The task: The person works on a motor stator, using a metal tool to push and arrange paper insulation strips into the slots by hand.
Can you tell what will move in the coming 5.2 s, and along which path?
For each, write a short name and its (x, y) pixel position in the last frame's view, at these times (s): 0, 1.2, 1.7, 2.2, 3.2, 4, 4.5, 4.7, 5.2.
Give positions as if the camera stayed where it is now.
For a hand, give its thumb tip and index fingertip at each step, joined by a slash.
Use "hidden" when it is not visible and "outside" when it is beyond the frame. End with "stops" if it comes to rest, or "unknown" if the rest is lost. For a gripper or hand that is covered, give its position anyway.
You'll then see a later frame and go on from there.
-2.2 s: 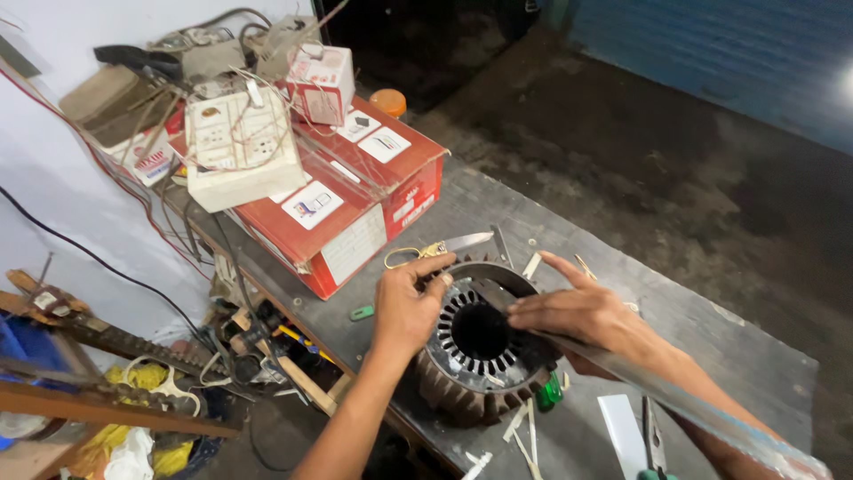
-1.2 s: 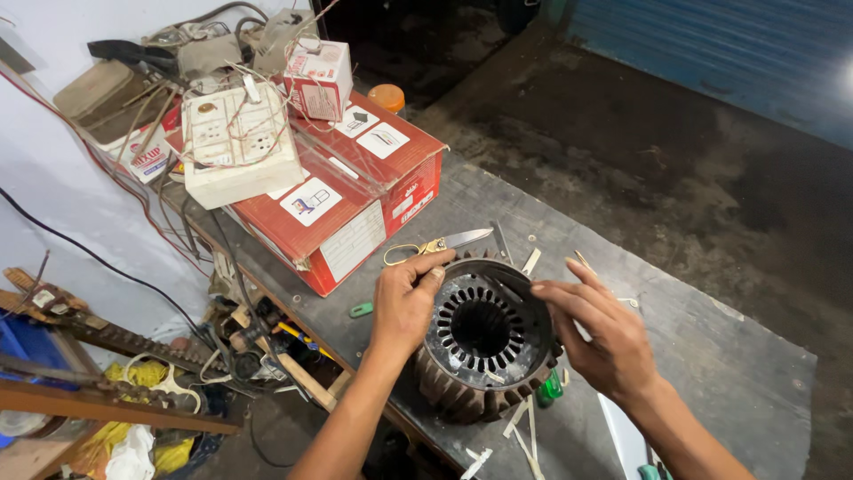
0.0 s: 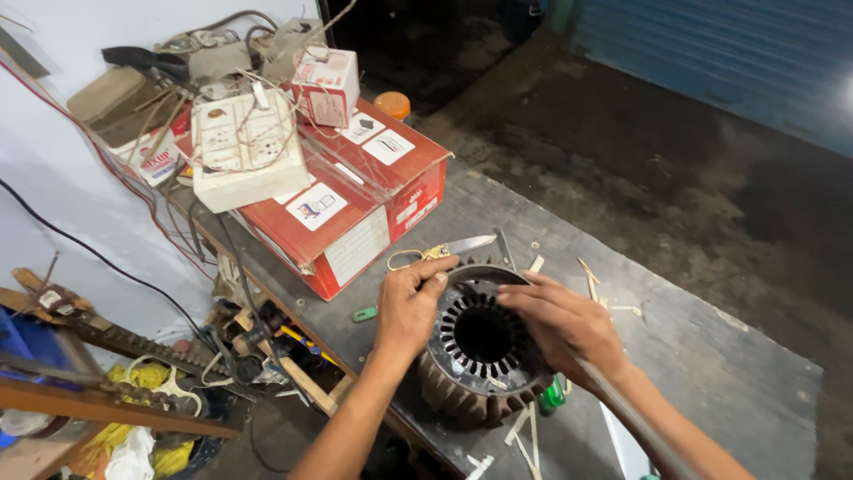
long flat metal saw blade: (606, 389) (628, 385) (625, 384) (597, 405) (605, 377) (602, 233) (520, 180) (486, 185) (479, 264)
right hand: (533, 314)/(519, 297) (537, 330)/(509, 302) (539, 313)/(516, 295) (514, 348)/(490, 336) (524, 288)/(498, 290) (508, 288)/(511, 274) (482, 272)/(475, 248) (465, 274)/(456, 247) (461, 308)/(458, 293)

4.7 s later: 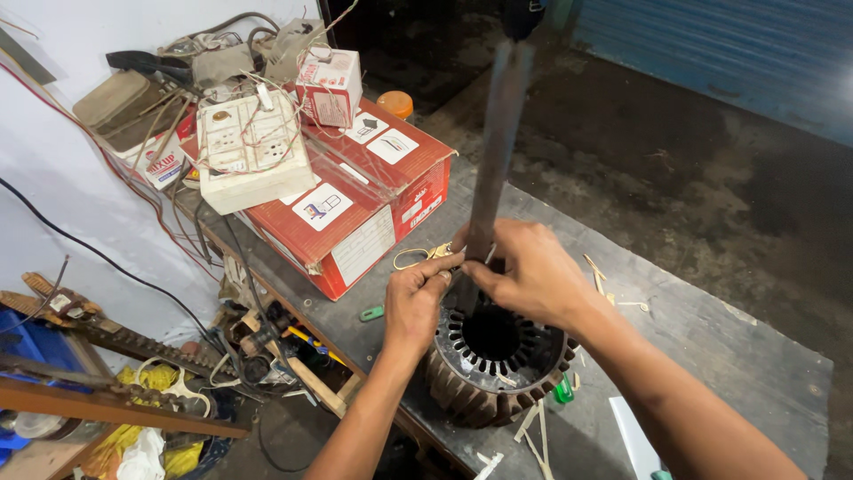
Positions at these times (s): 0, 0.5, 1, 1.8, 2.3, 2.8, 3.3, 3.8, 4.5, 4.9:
long flat metal saw blade: (490, 180) (484, 260) (546, 233) (504, 291) (512, 253) (558, 299) (524, 303) (633, 306) (638, 287) (643, 295)
right hand: (471, 270)/(461, 243) (467, 304)/(464, 289) (497, 288)/(493, 272) (489, 298)/(484, 279) (482, 285)/(479, 264) (516, 312)/(516, 293) (493, 305)/(485, 315) (607, 287)/(566, 310) (588, 276)/(549, 302) (577, 281)/(525, 296)

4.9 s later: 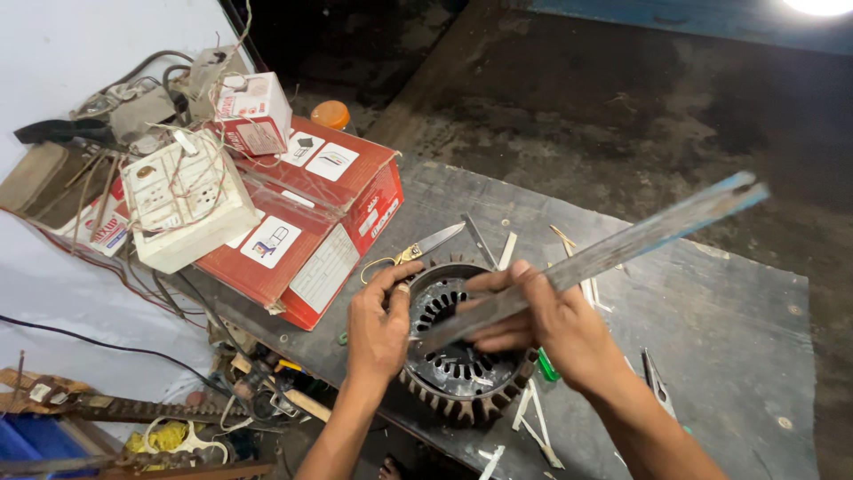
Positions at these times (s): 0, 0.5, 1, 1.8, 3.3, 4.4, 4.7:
long flat metal saw blade: (581, 267) (576, 272) (565, 284) (583, 263) (574, 264) (598, 232) (595, 216)
right hand: (514, 267)/(472, 290) (508, 273)/(479, 303) (505, 278)/(475, 307) (490, 288)/(470, 299) (466, 307)/(447, 318) (474, 296)/(458, 292) (487, 290)/(498, 284)

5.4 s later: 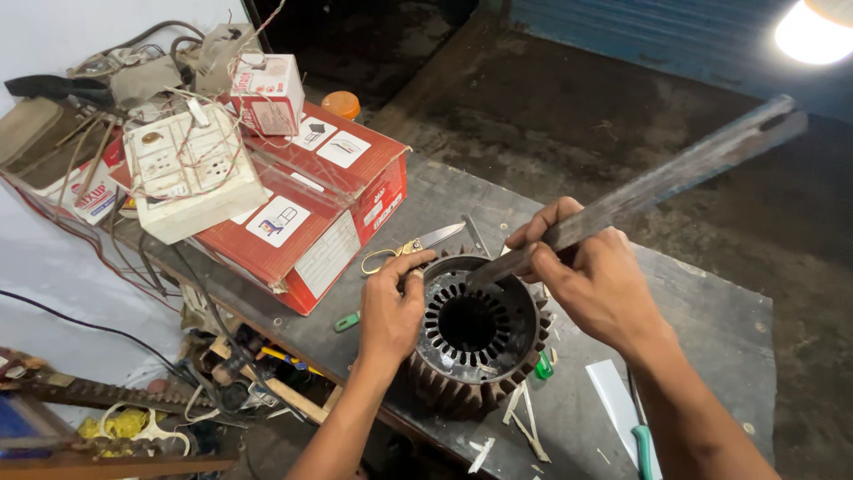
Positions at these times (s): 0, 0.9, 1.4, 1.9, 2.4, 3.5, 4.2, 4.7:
long flat metal saw blade: (624, 204) (501, 159) (463, 137) (511, 153) (492, 216) (475, 259) (490, 250) (467, 245)
left hand: (415, 273)/(429, 253) (415, 270)/(427, 250) (414, 272)/(427, 251) (415, 270)/(428, 250) (420, 273)/(430, 247) (430, 269)/(438, 236) (439, 264)/(441, 241) (438, 262)/(442, 238)
right hand: (536, 245)/(530, 248) (467, 239)/(469, 225) (445, 226)/(453, 211) (480, 216)/(486, 204) (457, 283)/(463, 253) (472, 294)/(474, 268) (477, 262)/(480, 235) (476, 275)/(471, 251)

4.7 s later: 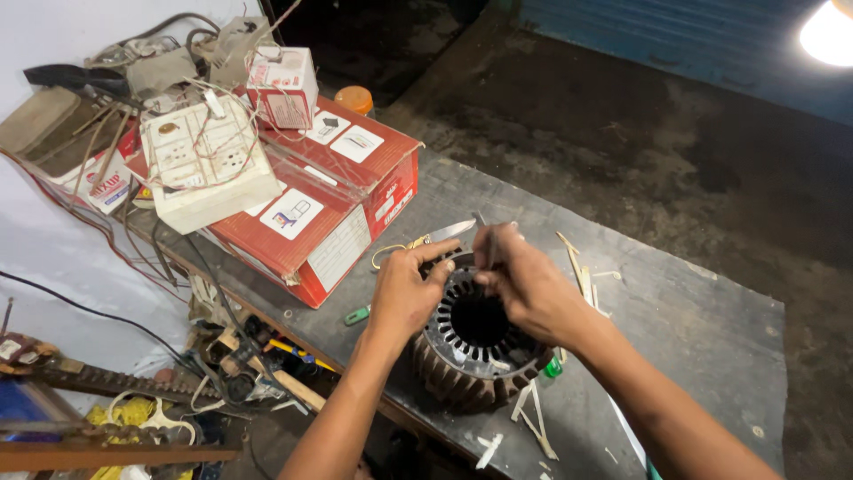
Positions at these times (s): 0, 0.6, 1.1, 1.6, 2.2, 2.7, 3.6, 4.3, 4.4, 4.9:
long flat metal saw blade: (485, 247) (494, 240) (490, 239) (589, 212) (570, 218) (530, 144) (554, 154) (506, 240) (511, 235) (555, 220)
left hand: (453, 262)/(457, 238) (451, 262)/(455, 239) (453, 262)/(457, 239) (450, 266)/(454, 244) (453, 266)/(457, 242) (484, 298)/(484, 271) (457, 284)/(481, 256) stops
right hand: (493, 277)/(490, 252) (485, 254)/(481, 225) (480, 241)/(478, 208) (593, 207)/(615, 141) (556, 225)/(583, 135) (504, 175)/(524, 96) (521, 214)/(530, 218) (488, 295)/(495, 267) (487, 290)/(503, 264) (495, 288)/(513, 260)

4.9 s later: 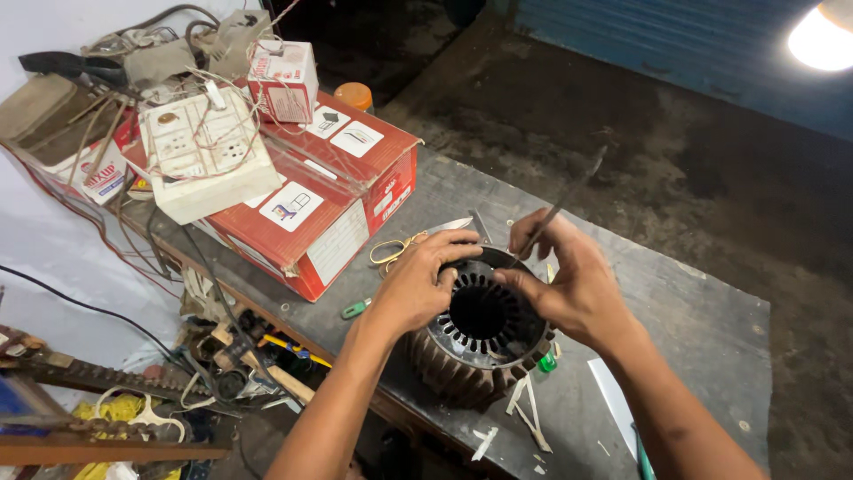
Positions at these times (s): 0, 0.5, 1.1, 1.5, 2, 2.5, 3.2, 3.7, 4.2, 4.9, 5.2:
long flat metal saw blade: (552, 213) (506, 244) (526, 231) (530, 188) (511, 211) (515, 231) (492, 261) (502, 243) (489, 250) (505, 250) (503, 251)
left hand: (451, 277)/(478, 251) (452, 277)/(478, 253) (448, 279)/(479, 252) (449, 277)/(478, 253) (443, 279)/(477, 254) (448, 278)/(476, 254) (450, 282)/(479, 256) (479, 297)/(467, 288) (439, 275)/(465, 233) stops
right hand: (493, 280)/(511, 252) (494, 303)/(498, 267) (492, 285)/(508, 246) (493, 262)/(524, 231) (483, 277)/(504, 240) (501, 269)/(506, 252) (497, 293)/(492, 281) (495, 272)/(492, 256) (501, 260)/(493, 254) (507, 262)/(498, 260) (509, 241)/(503, 229)

